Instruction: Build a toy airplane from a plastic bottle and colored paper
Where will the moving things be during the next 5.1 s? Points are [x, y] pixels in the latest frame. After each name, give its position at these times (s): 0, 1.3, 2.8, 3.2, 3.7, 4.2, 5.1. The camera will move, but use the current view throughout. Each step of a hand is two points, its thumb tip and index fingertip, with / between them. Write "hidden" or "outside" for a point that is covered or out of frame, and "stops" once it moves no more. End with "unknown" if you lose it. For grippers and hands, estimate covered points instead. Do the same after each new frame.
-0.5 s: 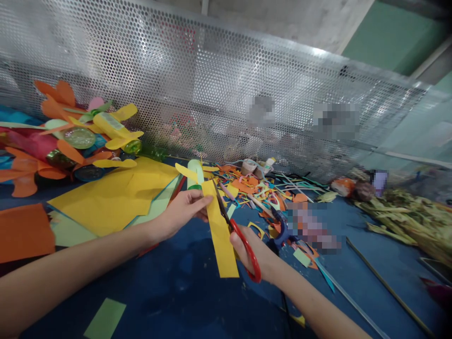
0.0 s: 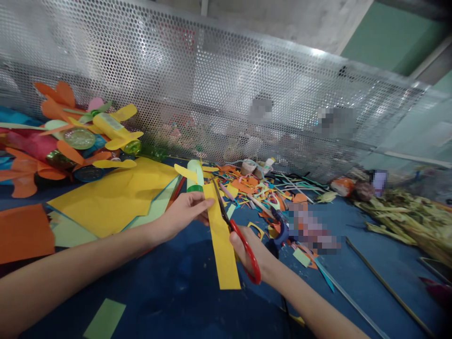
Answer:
yellow paper strip: [221, 237] [194, 224] [177, 183] [177, 188] [178, 192] [178, 191] [181, 183]
left hand: [218, 202]/[218, 209] [211, 195]/[211, 204] [205, 187]/[205, 193] [209, 192]/[209, 192] [210, 196]/[211, 197] [209, 196]/[210, 200] [208, 196]/[210, 193]
right hand: [228, 231]/[235, 246] [232, 225]/[245, 244] [240, 231]/[239, 250] [234, 239]/[232, 251] [235, 237]/[234, 250] [233, 233]/[239, 251] [232, 231]/[248, 252]

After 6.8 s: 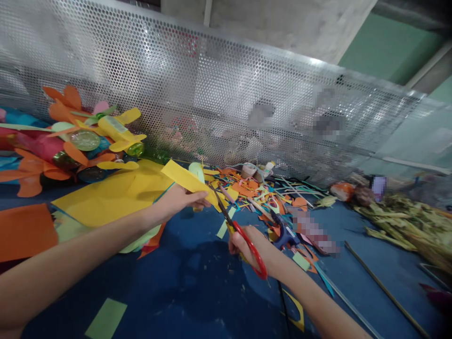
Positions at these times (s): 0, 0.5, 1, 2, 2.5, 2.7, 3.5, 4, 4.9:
yellow paper strip: [192, 184] [196, 187] [196, 186] [201, 184] [205, 188] stops
left hand: [208, 194]/[209, 196] [211, 200]/[211, 201] [211, 200]/[211, 200] [208, 191]/[210, 195] [212, 199]/[214, 202] stops

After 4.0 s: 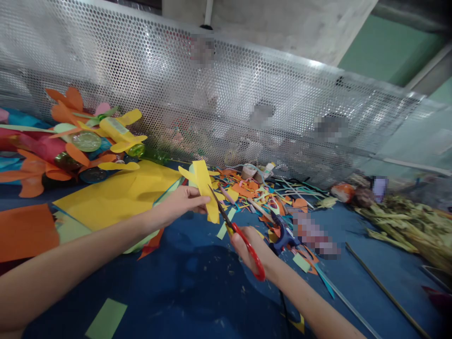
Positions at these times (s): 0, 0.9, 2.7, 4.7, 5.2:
yellow paper strip: [207, 190] [208, 188] [211, 198] [211, 194] [215, 202]
right hand: [229, 232]/[243, 249] [232, 237]/[230, 255] [233, 231]/[236, 250] [232, 234]/[229, 251] [234, 232]/[229, 254]

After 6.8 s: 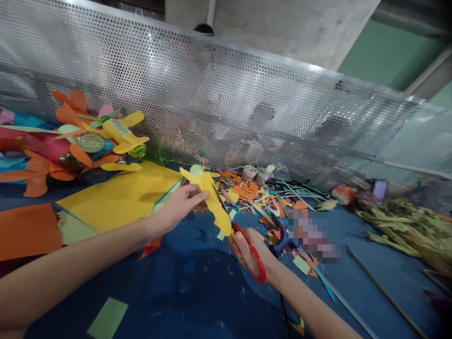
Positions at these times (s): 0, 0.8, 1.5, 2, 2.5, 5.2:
yellow paper strip: [215, 203] [215, 214] [218, 221] [218, 221] [217, 221] [216, 183]
left hand: [212, 194]/[211, 196] [215, 199]/[218, 202] [217, 204]/[223, 205] [217, 203]/[222, 205] [213, 196]/[219, 200] [231, 185]/[229, 185]
right hand: [232, 231]/[241, 253] [229, 233]/[227, 255] [230, 234]/[235, 260] [229, 233]/[239, 258] [229, 233]/[241, 256] unknown

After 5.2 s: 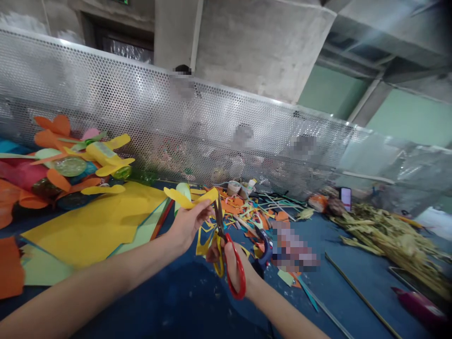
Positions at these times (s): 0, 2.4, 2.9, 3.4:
yellow paper strip: [198, 201] [193, 205] stops
left hand: [212, 202]/[210, 202] [213, 207]/[213, 212] [215, 208]/[215, 209] [215, 209]/[215, 209]

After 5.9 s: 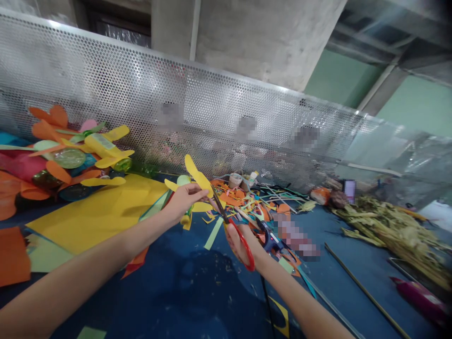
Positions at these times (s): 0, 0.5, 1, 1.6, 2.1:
yellow paper strip: [199, 177] [198, 177] [196, 178] [202, 182] [205, 185]
left hand: [209, 193]/[208, 194] [210, 192]/[209, 193] [208, 189]/[208, 191] [214, 194]/[211, 202] [215, 198]/[213, 202]

